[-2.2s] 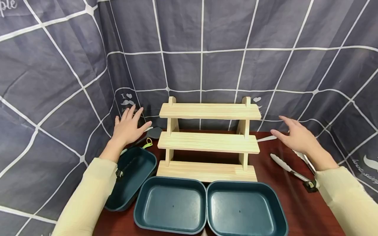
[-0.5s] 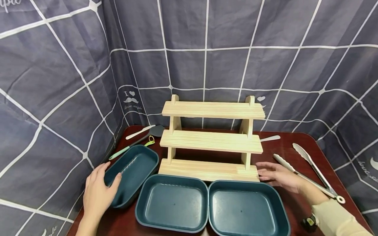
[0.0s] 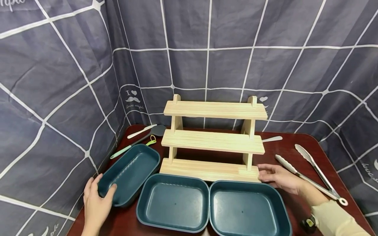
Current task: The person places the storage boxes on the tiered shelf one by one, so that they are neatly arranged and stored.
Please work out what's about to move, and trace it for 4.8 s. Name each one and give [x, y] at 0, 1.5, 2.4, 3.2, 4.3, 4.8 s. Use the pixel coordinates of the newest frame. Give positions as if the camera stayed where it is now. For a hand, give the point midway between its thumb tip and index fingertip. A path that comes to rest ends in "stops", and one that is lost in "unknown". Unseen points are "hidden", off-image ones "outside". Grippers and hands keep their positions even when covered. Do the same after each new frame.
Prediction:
dark teal storage box: [129, 175] [129, 175] [129, 175] [129, 175] [125, 166] [124, 158]
left hand: [109, 180] [104, 191] [107, 193] [107, 194] [103, 189] [100, 182]

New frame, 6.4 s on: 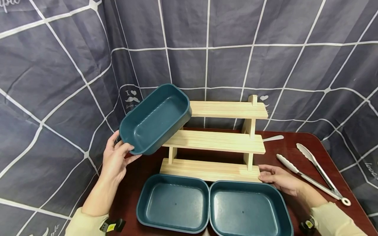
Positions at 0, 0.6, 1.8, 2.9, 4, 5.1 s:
dark teal storage box: [155, 119] [172, 106] [205, 96] [216, 96] stops
left hand: [129, 138] [142, 121] [174, 97] [185, 90] [182, 87] [166, 118]

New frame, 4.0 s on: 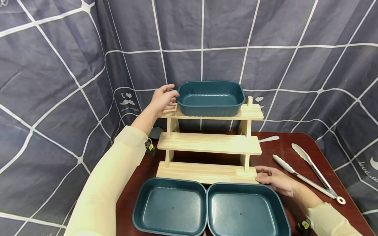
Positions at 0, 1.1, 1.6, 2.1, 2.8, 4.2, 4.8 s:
left hand: [178, 89] [162, 121] [153, 152] [146, 176] [149, 193] [143, 197] [143, 198]

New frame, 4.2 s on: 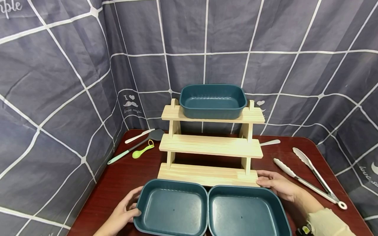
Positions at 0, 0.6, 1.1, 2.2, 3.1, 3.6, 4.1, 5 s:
dark teal storage box: [171, 208] [171, 208] [170, 208] [165, 191] [178, 176] [191, 167] [203, 156] [209, 144]
left hand: [145, 198] [144, 199] [142, 200] [133, 187] [144, 172] [157, 159] [169, 148] [179, 137]

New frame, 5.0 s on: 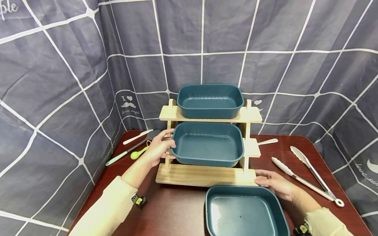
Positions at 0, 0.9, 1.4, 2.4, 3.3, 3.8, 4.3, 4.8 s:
left hand: [177, 137] [180, 131] [180, 130] [172, 141] [194, 194] [209, 202] [214, 206] [212, 207]

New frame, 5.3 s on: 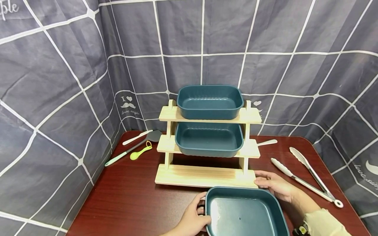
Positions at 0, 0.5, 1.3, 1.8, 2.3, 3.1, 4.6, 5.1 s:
dark teal storage box: [246, 216] [242, 216] [227, 213] [221, 211] [216, 203] [210, 188] [211, 175] [209, 173]
left hand: [211, 208] [207, 206] [192, 203] [187, 199] [182, 192] [178, 179] [182, 164] [180, 163]

